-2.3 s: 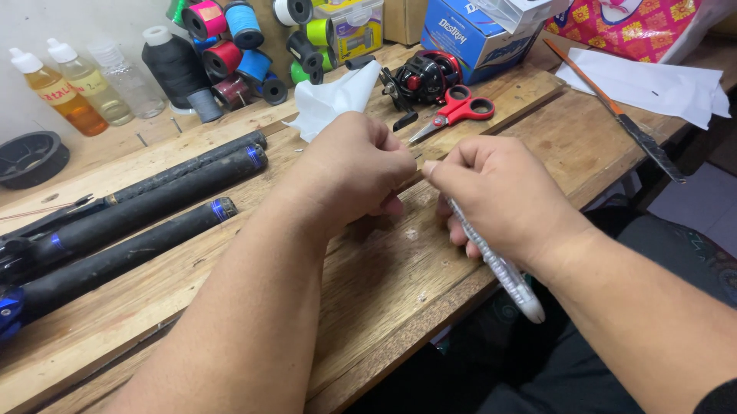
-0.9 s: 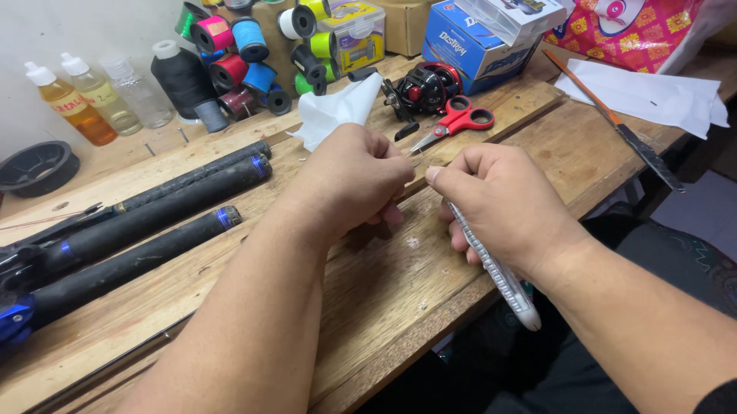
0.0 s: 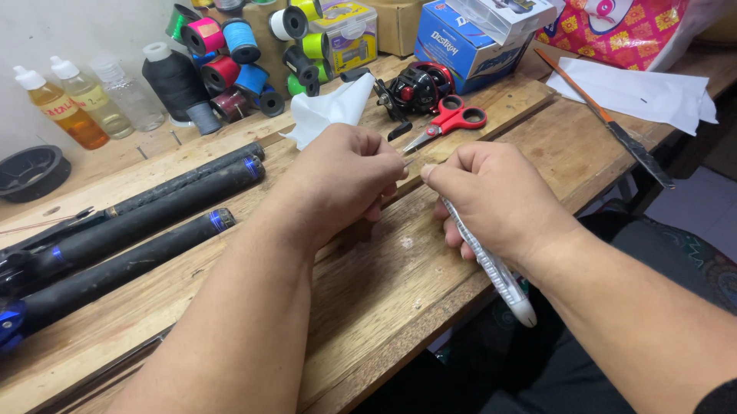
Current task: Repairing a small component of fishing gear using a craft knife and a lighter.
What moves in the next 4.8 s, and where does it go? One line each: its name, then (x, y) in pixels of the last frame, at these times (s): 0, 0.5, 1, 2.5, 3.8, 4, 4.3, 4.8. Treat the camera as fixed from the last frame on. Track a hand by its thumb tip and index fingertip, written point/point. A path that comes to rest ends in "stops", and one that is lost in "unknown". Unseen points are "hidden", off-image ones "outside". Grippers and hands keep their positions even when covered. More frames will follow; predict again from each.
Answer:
left hand: (403, 165)/(396, 183) (413, 175)/(409, 183) (409, 166)/(406, 182) (420, 171)/(405, 183) (417, 173)/(407, 181) stops
right hand: (424, 169)/(440, 198) (419, 178)/(431, 200) (428, 165)/(439, 194) (431, 172)/(440, 198) (422, 177)/(431, 202) (422, 177)/(432, 203) (438, 164)/(446, 195) (417, 172)/(434, 201)

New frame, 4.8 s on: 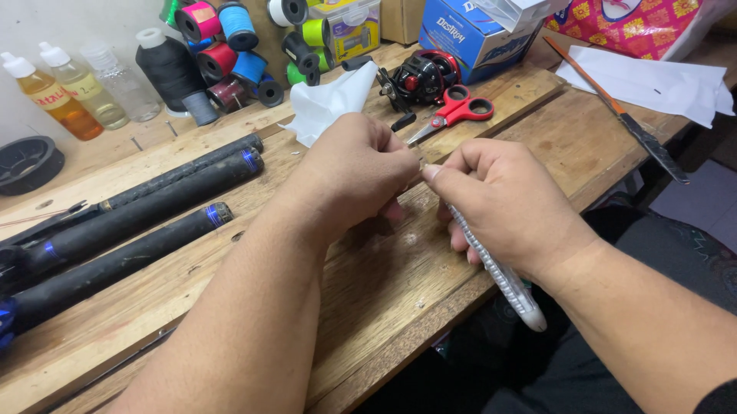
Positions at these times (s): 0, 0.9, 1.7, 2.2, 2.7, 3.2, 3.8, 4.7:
thin dark fishing rod tip section: (138, 353) (140, 355) (137, 357) (122, 381) (116, 387) (121, 386) (115, 394) (115, 383)
right hand: (422, 166)/(439, 196) (430, 156)/(449, 196) (425, 171)/(439, 199) (429, 173)/(436, 195) (443, 159)/(451, 192) (430, 171)/(440, 198) stops

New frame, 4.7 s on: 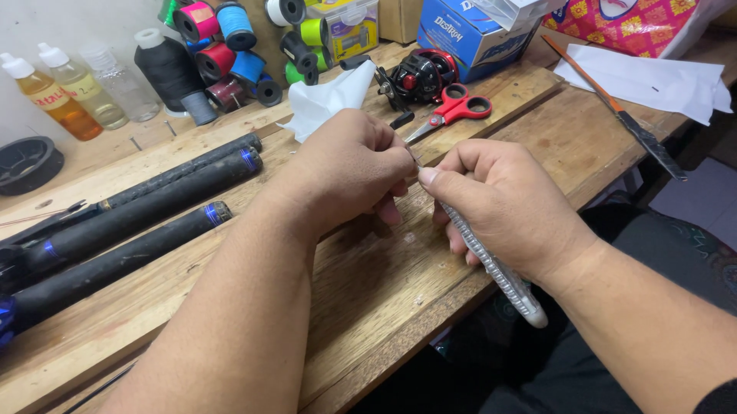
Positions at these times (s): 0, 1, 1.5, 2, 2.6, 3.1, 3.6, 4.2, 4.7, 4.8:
right hand: (424, 173)/(434, 197) (427, 173)/(436, 196) (437, 163)/(446, 190) (432, 159)/(445, 192) (427, 170)/(436, 196) (441, 154)/(447, 188) (430, 165)/(441, 194) (429, 171)/(438, 194) (441, 157)/(447, 184) (437, 168)/(444, 189)

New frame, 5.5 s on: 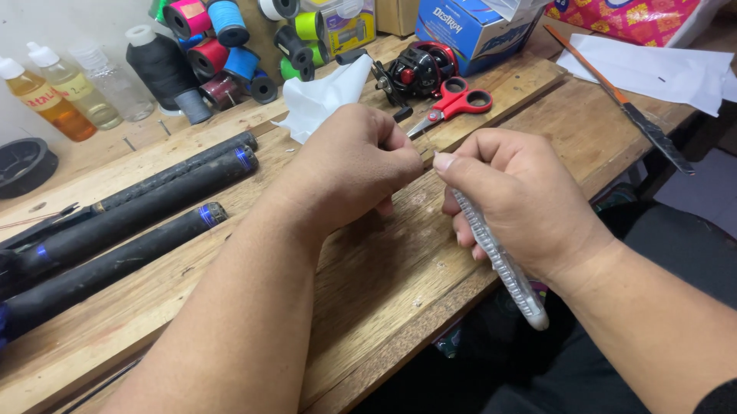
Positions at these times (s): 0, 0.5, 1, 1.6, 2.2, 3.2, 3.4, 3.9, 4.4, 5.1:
clear plastic craft knife: (487, 241) (487, 238) (485, 246) (493, 230) (489, 245) (484, 216) (482, 215) (467, 222) (502, 215) (479, 214)
thin dark fishing rod tip section: (115, 376) (121, 374) (122, 372) (127, 366) (133, 367) (134, 341) (131, 342) (143, 342) (141, 351) (146, 350)
left hand: (424, 158)/(405, 171) (427, 164)/(411, 175) (424, 165)/(409, 173) (422, 166)/(410, 171) (420, 168)/(407, 170) (391, 161)/(384, 154) (381, 167)/(378, 167) (383, 172)/(376, 172) (385, 179)/(379, 177) (390, 173)/(386, 171)
right hand: (439, 159)/(448, 187) (436, 153)/(447, 183) (431, 166)/(443, 194) (454, 147)/(458, 180) (431, 162)/(446, 194) (463, 136)/(445, 165) (463, 134)/(445, 163) (423, 161)/(416, 166) (478, 151)/(465, 168) (476, 175)/(445, 166)

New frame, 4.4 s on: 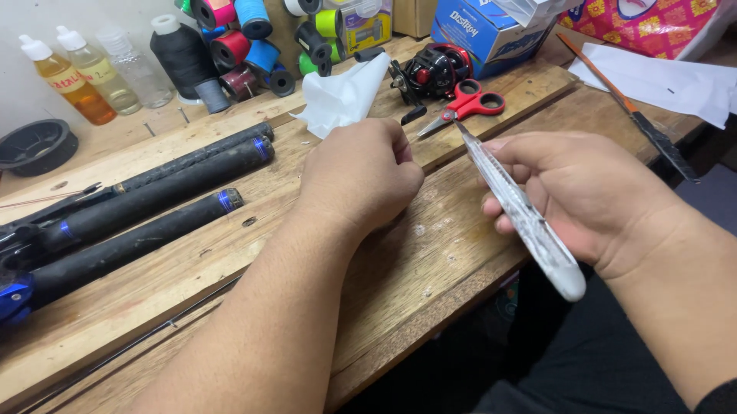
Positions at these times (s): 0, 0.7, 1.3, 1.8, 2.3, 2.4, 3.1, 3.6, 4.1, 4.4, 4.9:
clear plastic craft knife: (518, 210) (497, 208) (477, 188) (477, 178) (507, 179) (504, 182) (489, 201) (476, 215) (488, 209) (535, 217) (627, 240)
thin dark fishing rod tip section: (166, 323) (171, 322) (176, 316) (175, 316) (172, 320) (173, 319) (169, 323) (165, 322) (172, 324) outside hidden
left hand: (406, 171)/(399, 168) (411, 164)/(407, 163) (415, 161)/(408, 159) (413, 165)/(407, 164) (414, 165)/(406, 165) (415, 168)/(406, 167) (411, 172)/(407, 175) (410, 165)/(398, 173) (416, 170)/(403, 177) (485, 208)/(462, 218) (578, 195)/(549, 200)
right hand: (498, 147)/(483, 164) (497, 169)/(464, 160) (495, 196)/(448, 144) (500, 203)/(456, 147) (520, 185)/(492, 140) (514, 200)/(475, 134) (492, 222)/(471, 157) (480, 225)/(452, 171) (486, 223)/(458, 160) (530, 236)/(505, 160) (624, 261)/(591, 184)

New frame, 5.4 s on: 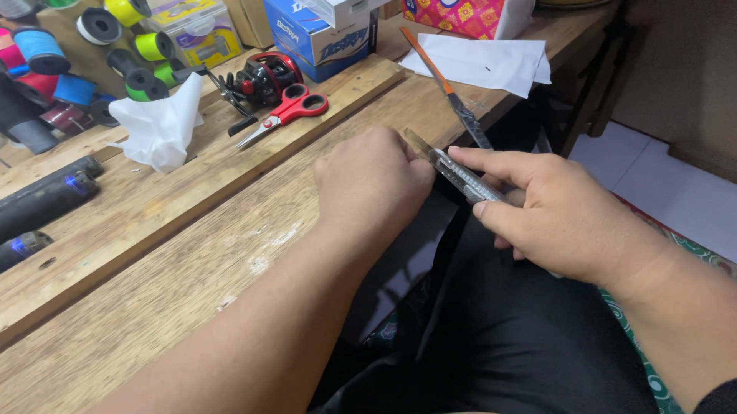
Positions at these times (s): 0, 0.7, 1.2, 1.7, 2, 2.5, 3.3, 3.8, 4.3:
clear plastic craft knife: (481, 193) (483, 204) (474, 197) (480, 198) (485, 196) (475, 196) (485, 194) (475, 173) (415, 94)
thin dark fishing rod tip section: hidden (195, 336) (192, 338) (219, 316) (222, 316) (227, 309) hidden hidden hidden
left hand: (416, 161)/(409, 169) (414, 165)/(411, 167) (417, 164)/(412, 172) (419, 164)/(415, 173) (422, 166)/(415, 176) (419, 164)/(413, 175) (415, 156)/(406, 170) (416, 158)/(396, 164) (326, 121)/(318, 127)
right hand: (476, 207)/(449, 155) (478, 221)/(447, 166) (464, 207)/(446, 159) (470, 208)/(450, 164) (492, 208)/(454, 162) (468, 209)/(445, 168) (482, 205)/(465, 166) (458, 176)/(445, 134) (406, 115)/(389, 85)

